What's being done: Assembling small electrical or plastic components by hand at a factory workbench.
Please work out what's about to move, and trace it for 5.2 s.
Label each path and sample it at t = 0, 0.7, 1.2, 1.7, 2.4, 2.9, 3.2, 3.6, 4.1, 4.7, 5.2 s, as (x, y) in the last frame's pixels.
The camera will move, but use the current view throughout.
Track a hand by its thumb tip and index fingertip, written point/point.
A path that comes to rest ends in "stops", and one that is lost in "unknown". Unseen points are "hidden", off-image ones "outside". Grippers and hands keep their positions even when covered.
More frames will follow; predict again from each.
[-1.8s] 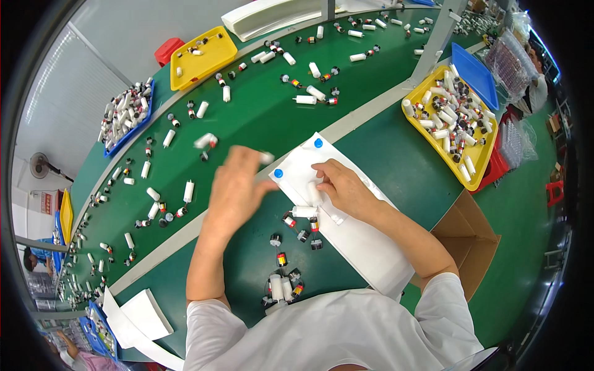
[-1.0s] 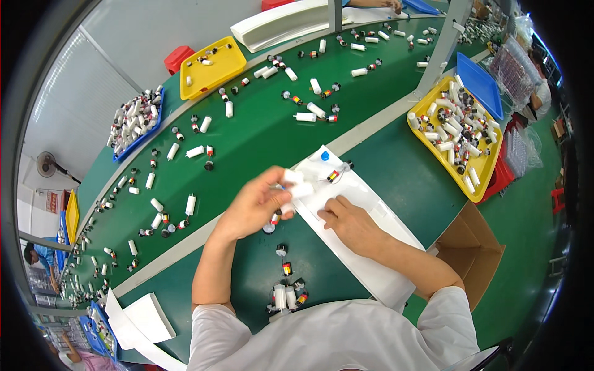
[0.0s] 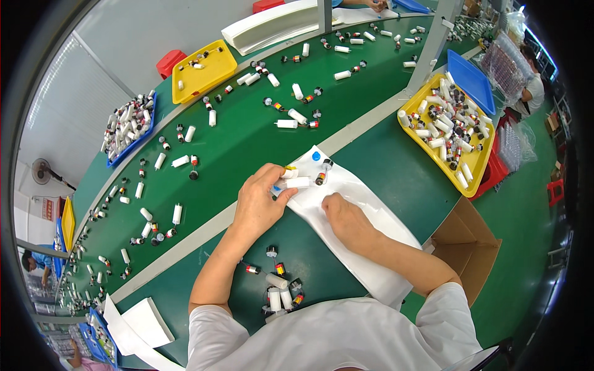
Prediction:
white cylinder wired assembly: (296, 182) (327, 181) (326, 181) (307, 176) (307, 183) (209, 187) stops
white cylinder wired assembly: (287, 123) (287, 123) (287, 123) (287, 123) (287, 123) (257, 140) (284, 141) (304, 176) (320, 200) (347, 167) (345, 174)
small white adhesive strip: hidden (334, 137) (335, 144) (334, 168) hidden hidden hidden hidden hidden hidden hidden
left hand: (292, 190)/(285, 172) (314, 207)/(316, 191) (310, 194)/(312, 174) (315, 205)/(321, 190) (298, 196)/(289, 186) (251, 147)/(250, 134) (284, 148)/(274, 130) (299, 188)/(298, 169) (303, 217)/(322, 204) (330, 200)/(332, 183) (332, 194)/(335, 183)
right hand: (329, 217)/(329, 208) (332, 187)/(341, 145) (336, 186)/(342, 150) (333, 183)/(344, 159) (316, 206)/(317, 199) (337, 230)/(334, 225) (337, 215)/(340, 211) (332, 226)/(333, 221) (331, 212)/(335, 180) (348, 179)/(362, 132) (355, 187)/(360, 133)

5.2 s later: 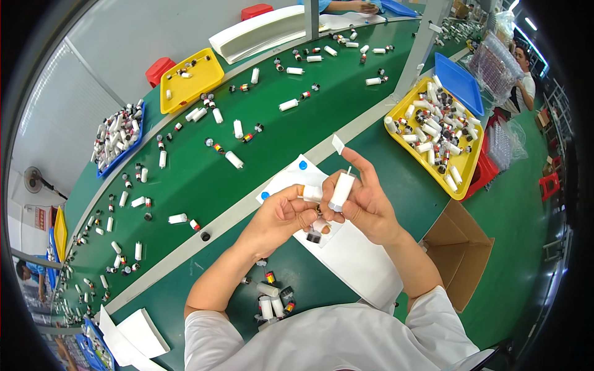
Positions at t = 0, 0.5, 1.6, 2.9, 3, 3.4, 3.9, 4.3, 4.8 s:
white cylinder wired assembly: (329, 197) (316, 202) (186, 189) (145, 236) stops
white cylinder wired assembly: (234, 160) (234, 160) (234, 160) (195, 187) (200, 185) (259, 216) (269, 217) (251, 203) (270, 201)
small white adhesive strip: (338, 144) (353, 168) hidden hidden hidden hidden hidden hidden hidden
small white adhesive strip: hidden hidden hidden hidden hidden (295, 145) (312, 153) (307, 215) (290, 219)
left hand: (319, 210)/(322, 198) (318, 215)/(325, 201) (198, 204)/(188, 191) (218, 187)/(211, 173) (228, 193)/(216, 175) (278, 228)/(273, 207) (273, 221)/(283, 205) (271, 218)/(289, 203) (282, 221)/(282, 202)
right hand: (342, 204)/(347, 147) (343, 194)/(366, 165) (283, 213)/(278, 204) (276, 219)/(279, 215) (280, 210)/(286, 207) (297, 208)/(305, 150) (305, 214)/(304, 171) (310, 217)/(312, 203) (292, 218)/(297, 184)

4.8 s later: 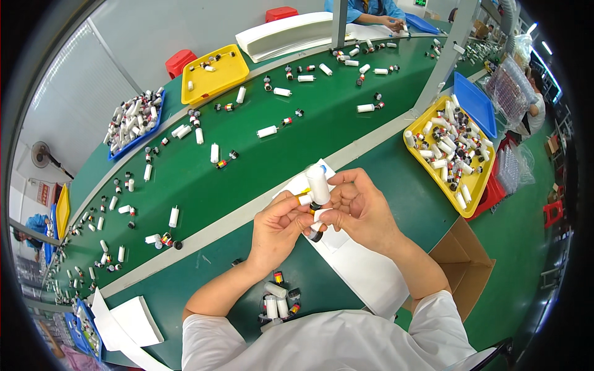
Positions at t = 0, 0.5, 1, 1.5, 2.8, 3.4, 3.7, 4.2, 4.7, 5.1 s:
white cylinder wired assembly: (316, 193) (307, 236) (176, 230) stops
white cylinder wired assembly: (214, 153) (214, 153) (214, 153) (249, 166) (323, 220) (298, 214) (298, 227) (227, 151) (184, 194) (184, 194)
white cylinder wired assembly: (267, 132) (267, 132) (267, 132) (267, 132) (267, 132) (267, 132) (267, 132) (247, 151) (239, 160) (269, 179)
small white adhesive strip: hidden hidden hidden (327, 164) (348, 132) hidden hidden hidden hidden hidden
left hand: (311, 217)/(313, 199) (295, 226)/(308, 220) (205, 193)/(206, 175) (255, 172)/(249, 158) (319, 223)/(327, 217) (320, 226)/(317, 207) (319, 229)/(316, 219) (230, 172)/(223, 148) (235, 169)/(233, 156) (268, 187)/(260, 167)
right hand: (323, 215)/(331, 182) (301, 220)/(308, 166) (302, 220)/(299, 216) (320, 207)/(326, 181) (328, 198)/(344, 152) (321, 221)/(326, 219) (319, 227)/(329, 218) (318, 214)/(315, 207) (312, 236)/(309, 228) (313, 254)/(309, 248)

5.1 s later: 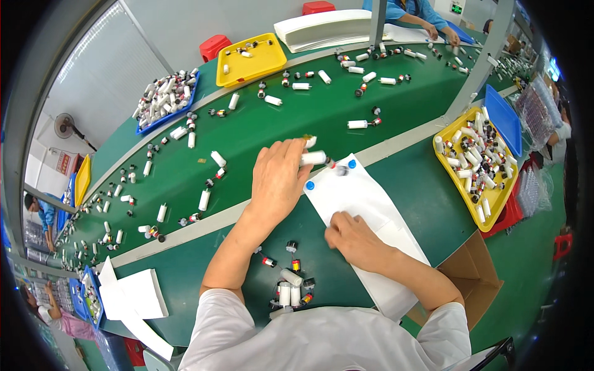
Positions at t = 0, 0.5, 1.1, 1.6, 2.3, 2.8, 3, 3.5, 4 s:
white cylinder wired assembly: (314, 158) (409, 170) (407, 174) (387, 167) (346, 183) (249, 151) stops
white cylinder wired assembly: (295, 295) (295, 295) (295, 295) (295, 295) (295, 295) (295, 295) (303, 256) (329, 197) (358, 194)
small white adhesive strip: hidden (407, 140) (397, 147) (381, 190) hidden hidden hidden hidden hidden
left hand: (308, 167)/(305, 147) (374, 200)/(376, 179) (375, 198)/(374, 188) (368, 201)/(371, 190) (336, 187)/(330, 166) (296, 247)/(306, 245) (291, 240)/(297, 234) (338, 209)/(334, 191) (356, 205)/(356, 190)
right hand: (339, 237)/(337, 231) (392, 183)/(404, 148) (390, 194)/(399, 153) (389, 194)/(391, 193) (349, 211)/(351, 206) (343, 221)/(341, 217) (340, 222)/(338, 217) (376, 203)/(380, 190) (370, 214)/(385, 179)

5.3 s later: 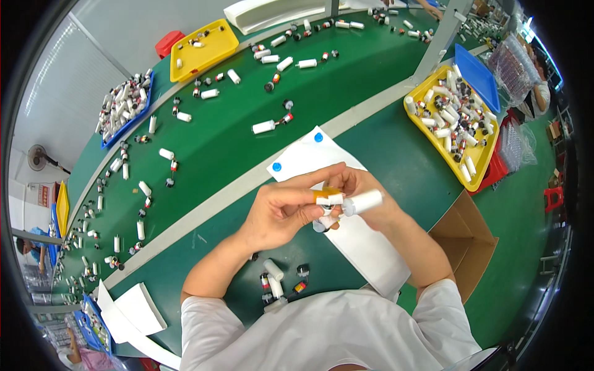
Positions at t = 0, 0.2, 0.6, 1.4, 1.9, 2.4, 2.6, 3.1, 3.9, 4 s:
white cylinder wired assembly: (342, 203) (274, 152) (212, 142) stops
white cylinder wired assembly: (264, 127) (264, 127) (264, 127) (341, 170) (372, 170) (375, 169) (371, 167) (383, 182) hidden hidden
small white adhesive strip: hidden hidden hidden (367, 139) (392, 118) (400, 101) (385, 143) hidden hidden hidden
left hand: (321, 207)/(333, 197) (272, 169)/(270, 147) (245, 144)/(243, 122) (333, 191)/(331, 161) (347, 192)/(339, 171) (350, 198)/(360, 188) (357, 198)/(366, 184) (361, 204)/(366, 189) (251, 110)/(249, 94) (257, 98)/(250, 87)
right hand: (323, 205)/(327, 198) (325, 213)/(324, 202) (332, 231)/(326, 224) (349, 204)/(362, 165) (377, 178)/(396, 125) (375, 171)/(396, 113) (380, 173)/(392, 147) (366, 200)/(366, 199) (394, 201)/(391, 194) (397, 204)/(397, 200)

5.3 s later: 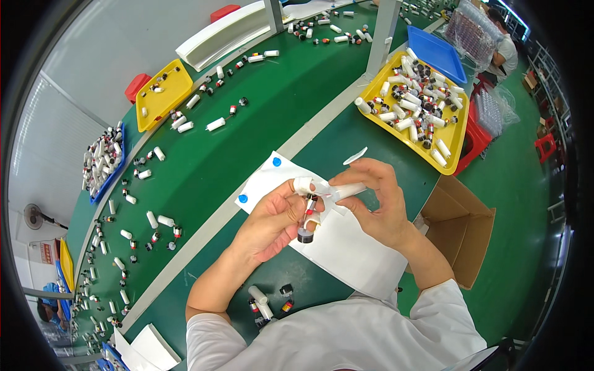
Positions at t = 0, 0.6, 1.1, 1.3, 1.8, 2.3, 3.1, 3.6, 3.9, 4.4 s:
white cylinder wired assembly: (321, 194) (330, 200) (327, 214) (296, 182) (308, 182) (289, 150) (220, 168) (180, 179) stops
white cylinder wired assembly: (215, 124) (215, 124) (215, 124) (215, 124) (215, 124) (215, 124) (215, 137) (336, 229) (338, 203) (336, 186)
small white adhesive strip: (355, 156) (359, 169) (359, 124) (353, 176) (311, 211) hidden hidden hidden hidden hidden
left hand: (306, 200)/(315, 186) (312, 203)/(329, 191) (318, 220)/(335, 208) (311, 213)/(318, 191) (311, 218)/(317, 204) (289, 174)/(284, 157) (213, 147)/(202, 135) (318, 248)/(330, 227) (328, 238)/(333, 215) (329, 216)/(328, 193)
right hand: (342, 199)/(352, 164) (356, 199)/(364, 179) (335, 183)/(354, 143) (349, 191)/(353, 183) (317, 213)/(325, 213) (358, 196)/(358, 184) (342, 216)/(342, 211) (347, 214)/(342, 207) (354, 196)/(358, 174) (346, 201)/(357, 161)

